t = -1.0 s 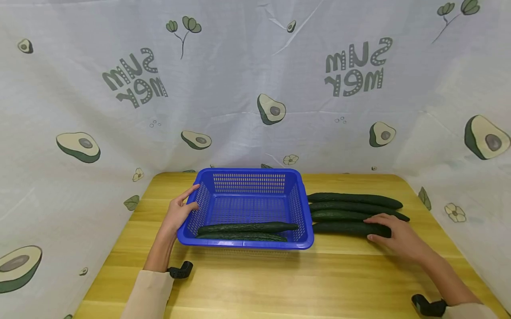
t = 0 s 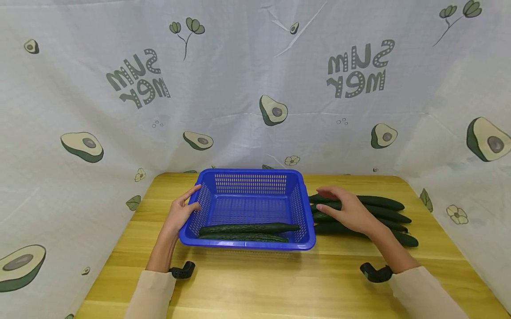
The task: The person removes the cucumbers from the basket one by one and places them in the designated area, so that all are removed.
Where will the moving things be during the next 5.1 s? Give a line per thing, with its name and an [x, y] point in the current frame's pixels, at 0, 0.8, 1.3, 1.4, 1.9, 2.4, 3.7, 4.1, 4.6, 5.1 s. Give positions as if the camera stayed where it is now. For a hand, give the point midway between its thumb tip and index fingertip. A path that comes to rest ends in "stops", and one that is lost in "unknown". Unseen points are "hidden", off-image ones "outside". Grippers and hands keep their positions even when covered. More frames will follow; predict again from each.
dark green cucumber: [249, 229] [249, 229] [249, 229] [249, 229] [248, 228] [250, 227] [274, 200] [297, 202] [322, 204] [347, 214]
right hand: [328, 199] [274, 208] [261, 216] [260, 218] [260, 228] [257, 228] [288, 200] [310, 201] [338, 204] [364, 215]

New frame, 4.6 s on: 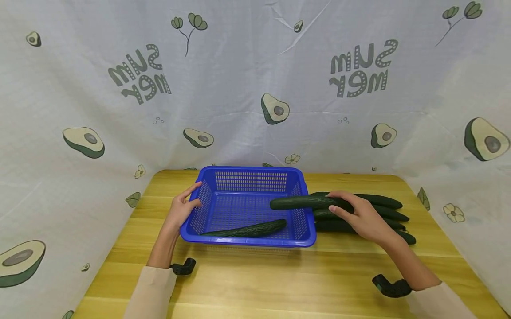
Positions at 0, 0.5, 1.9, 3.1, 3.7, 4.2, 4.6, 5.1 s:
dark green cucumber: [323, 202] [348, 213] [370, 238] stops
right hand: [339, 203] [364, 214] [378, 240] [353, 220] [322, 204] [285, 208] [267, 215] [254, 223]

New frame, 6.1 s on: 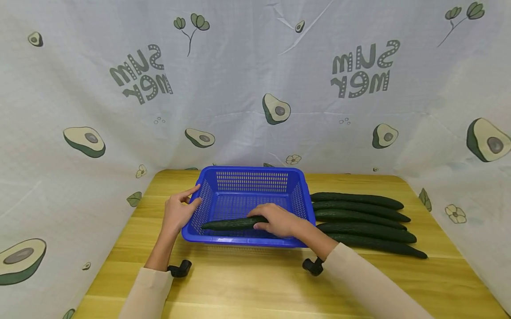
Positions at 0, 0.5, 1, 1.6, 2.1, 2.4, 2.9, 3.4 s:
bumpy dark green cucumber: [248, 222] [258, 207] [296, 204] [340, 213] [366, 232] [368, 245] [361, 252] [363, 253]
right hand: [258, 224] [273, 208] [311, 205] [354, 215] [384, 236] [382, 251] [376, 256] [377, 256]

